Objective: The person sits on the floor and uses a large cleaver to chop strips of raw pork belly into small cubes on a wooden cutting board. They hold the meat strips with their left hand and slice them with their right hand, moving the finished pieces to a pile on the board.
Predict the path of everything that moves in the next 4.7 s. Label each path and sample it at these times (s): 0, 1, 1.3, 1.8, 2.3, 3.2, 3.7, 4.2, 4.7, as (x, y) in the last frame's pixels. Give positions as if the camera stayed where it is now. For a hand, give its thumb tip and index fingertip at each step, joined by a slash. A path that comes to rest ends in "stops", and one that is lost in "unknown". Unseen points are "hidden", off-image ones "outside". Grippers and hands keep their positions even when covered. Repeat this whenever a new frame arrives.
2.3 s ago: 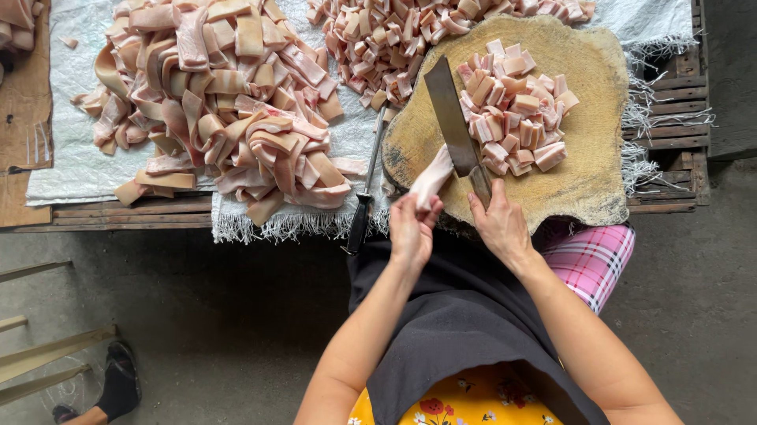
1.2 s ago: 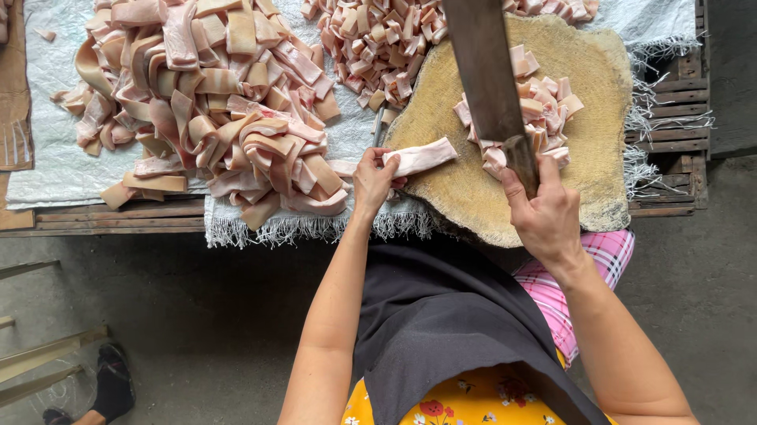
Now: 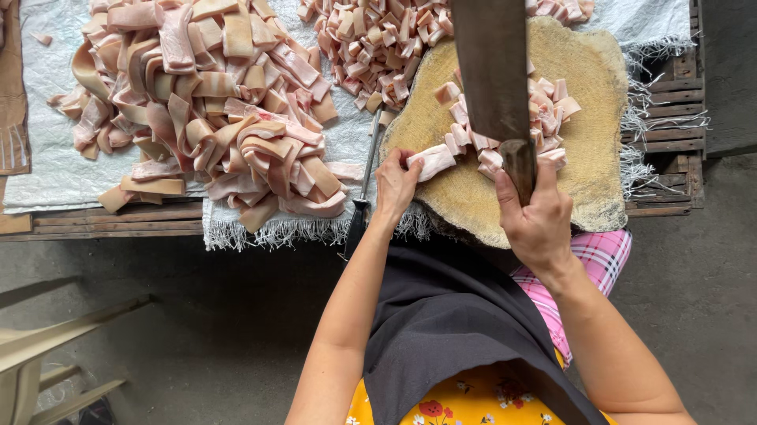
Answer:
large cleaver: (497, 83) (458, 135) (509, 82) (562, 100) (550, 106) (438, 143) (451, 100) (647, 109) (542, 73)
short pale pork strip: (431, 162) (437, 166) (450, 160) (445, 163) (441, 166) (425, 162) (427, 164) hidden hidden
small heap of pork cubes: (535, 116) (535, 116) (535, 116) (535, 116) (535, 116) (535, 116) (535, 116) (630, 82) outside
left hand: (419, 159)/(410, 156) (432, 161)/(426, 156) (428, 162)/(426, 155) (472, 141)/(469, 131) (437, 184)/(437, 138) (433, 170)/(423, 151) (435, 174)/(423, 151) (540, 200)/(505, 145) (492, 114)/(496, 75)
right hand: (504, 180)/(519, 182) (484, 200)/(495, 194) (515, 189)/(529, 183) (550, 205)/(554, 209) (542, 214)/(546, 219) (455, 210)/(475, 204) (474, 149)/(475, 155) (622, 186)/(635, 187) (524, 152)/(540, 151)

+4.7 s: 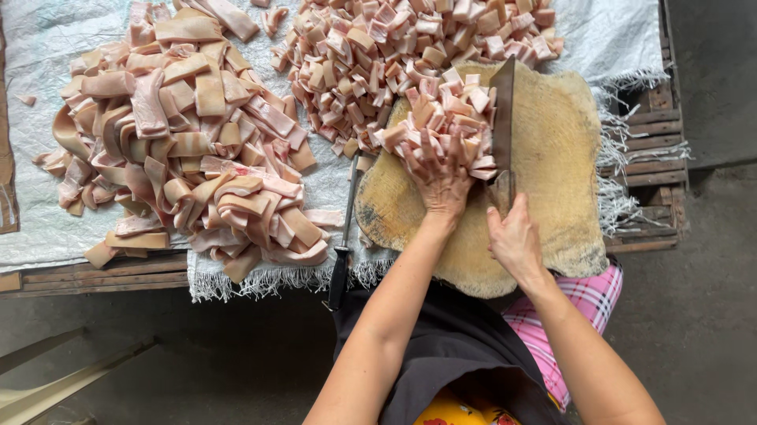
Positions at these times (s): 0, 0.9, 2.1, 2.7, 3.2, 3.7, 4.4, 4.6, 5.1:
large cleaver: (503, 128) (397, 60) (501, 114) (500, 118) (501, 118) (505, 113) (455, 189) (465, 192) (468, 190)
small heap of pork cubes: (445, 123) (353, 9) hidden hidden hidden hidden hidden hidden hidden
left hand: (460, 162)/(457, 129) (329, 74)/(333, 41) (355, 44)/(346, 17) (438, 153)/(439, 109) (442, 117)/(443, 94) (406, 55)/(399, 43) (266, 112)/(274, 108) (224, 109)/(219, 91) (219, 198)/(214, 188)
right hand: (490, 207)/(507, 204) (424, 138)/(435, 130) (496, 185)/(527, 174) (497, 192)/(521, 184) (499, 191)/(522, 183) (500, 189)/(523, 180) (476, 270)/(491, 253) (480, 266)/(498, 255) (484, 261)/(504, 253)

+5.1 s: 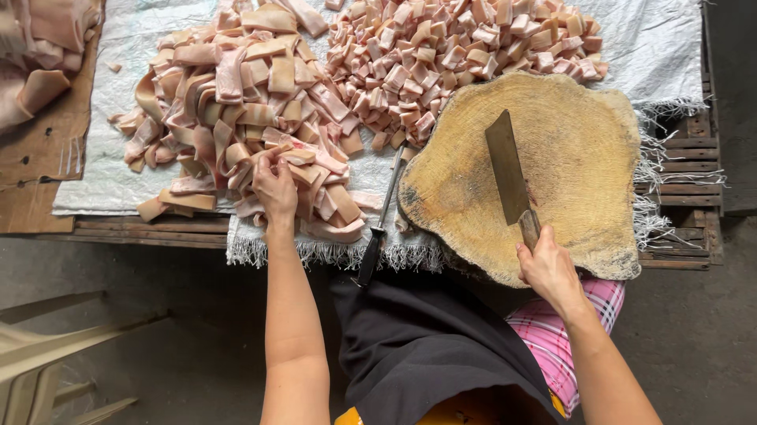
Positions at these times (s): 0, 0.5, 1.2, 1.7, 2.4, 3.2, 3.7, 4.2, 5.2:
large cleaver: (510, 177) (505, 178) (507, 173) (516, 181) (525, 183) (452, 134) (482, 146) stops
bunch of pork strips: (251, 106) (251, 106) (251, 106) (251, 106) (255, 78) (300, 128) (300, 147) (305, 149) (316, 149)
left hand: (284, 160)/(280, 151) (342, 186)/(293, 143) (372, 190)/(354, 154) (344, 145)/(323, 121) (282, 52)/(241, 63) (358, 152)/(336, 139) (308, 119)/(284, 93) (293, 115)/(283, 119) (299, 199)/(280, 176)
right hand: (519, 243)/(538, 239) (516, 244)/(538, 236) (517, 239)/(539, 230) (526, 248)/(547, 240) (528, 247)/(555, 239) (469, 203)/(485, 196) (488, 205)/(510, 197) stops

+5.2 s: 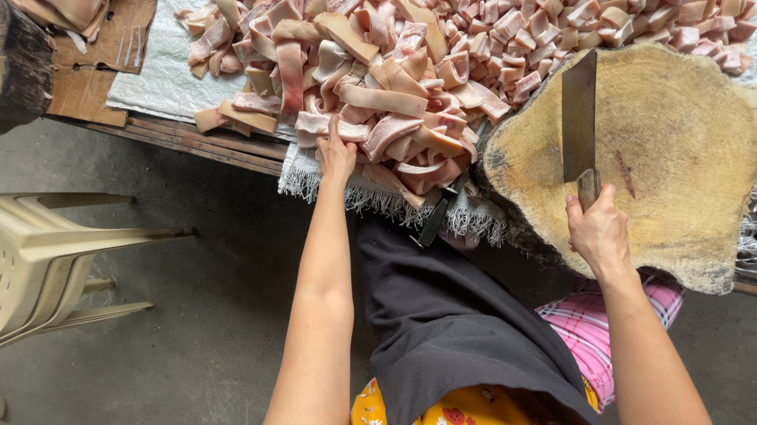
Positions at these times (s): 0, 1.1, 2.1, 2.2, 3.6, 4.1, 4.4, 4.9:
large cleaver: (580, 125) (611, 149) (597, 130) (627, 106) (542, 143) (569, 108) (579, 127) (557, 145)
pink pork strip: (331, 126) (394, 102) (508, 169) (507, 170) (509, 170) (516, 166) (514, 170) (512, 171)
left hand: (349, 146)/(333, 117) (401, 73)/(405, 68) (467, 178)/(458, 170) (465, 176)/(455, 168) (479, 174)/(472, 167) (492, 169)/(485, 163) (492, 168)/(490, 159) (498, 169)/(493, 163)
right hand: (571, 196)/(594, 198) (605, 225)/(624, 222) (597, 224)/(611, 219) (613, 216)/(626, 206) (547, 210)/(567, 209) (562, 206)/(572, 209) (581, 211)/(592, 213) (570, 220)/(579, 223)

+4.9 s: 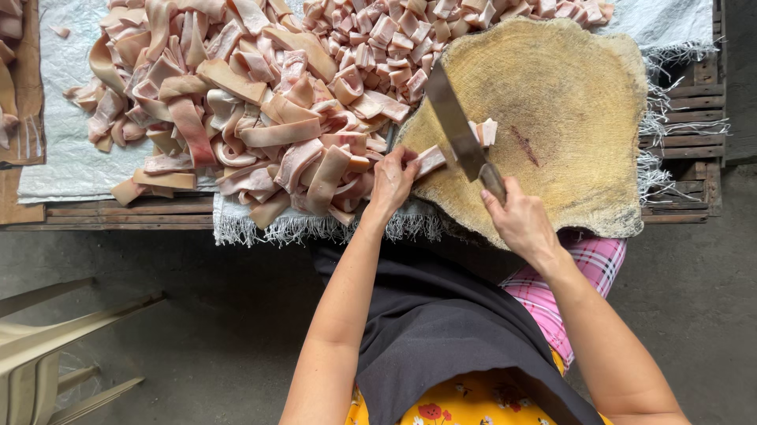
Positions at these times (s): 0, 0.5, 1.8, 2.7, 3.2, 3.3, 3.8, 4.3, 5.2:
large cleaver: (457, 128) (448, 136) (455, 143) (501, 119) (469, 123) (485, 98) (467, 117) (464, 131) (507, 115)
wide pork strip with tan skin: (328, 178) (328, 178) (327, 175) (432, 159) (427, 164) (426, 164) (429, 165) (436, 167) (446, 162)
left hand: (416, 161)/(412, 156) (428, 158)/(425, 155) (325, 203)/(305, 180) (407, 157)/(400, 160) (410, 166)/(403, 163) (414, 163)/(405, 161) (421, 161)/(412, 160) (431, 162)/(423, 160) (428, 162)/(423, 155)
right hand: (486, 193)/(498, 193) (476, 197)/(492, 198) (487, 207)/(499, 203) (518, 193)/(533, 188) (494, 188)/(506, 190) (505, 181)/(517, 179) (491, 187)/(503, 189) (489, 198)/(501, 199) (520, 184)/(533, 189)

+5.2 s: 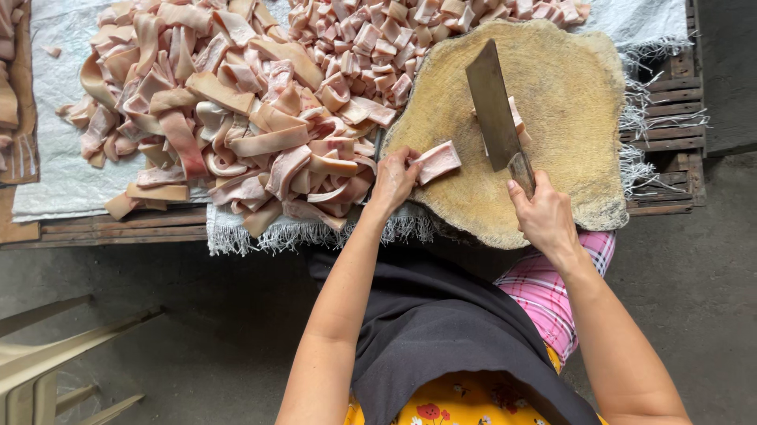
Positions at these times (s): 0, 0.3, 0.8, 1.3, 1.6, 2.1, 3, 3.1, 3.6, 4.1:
large cleaver: (494, 113) (484, 80) (507, 81) (481, 128) (481, 97) (438, 127) (501, 133) (507, 134) (494, 127) (455, 121)
narrow pork strip: hidden hidden hidden hidden hidden hidden hidden (316, 139) (433, 162) (430, 164)
left hand: (420, 163)/(414, 157) (428, 159)/(421, 154) (426, 156)/(421, 153) (415, 159)/(436, 142) (442, 165)/(432, 150) (433, 164)/(428, 151) (316, 140)/(305, 134) (316, 132)/(310, 125) (406, 172)/(403, 165) (400, 172)/(394, 167)
right hand: (510, 182)/(523, 185) (493, 186)/(505, 185) (506, 178)/(518, 183) (501, 195)/(510, 195) (497, 187)/(511, 181) (473, 192)/(486, 188) (520, 194)/(530, 197) (523, 194)/(535, 202) (511, 195)/(526, 191) (485, 193)/(500, 184)

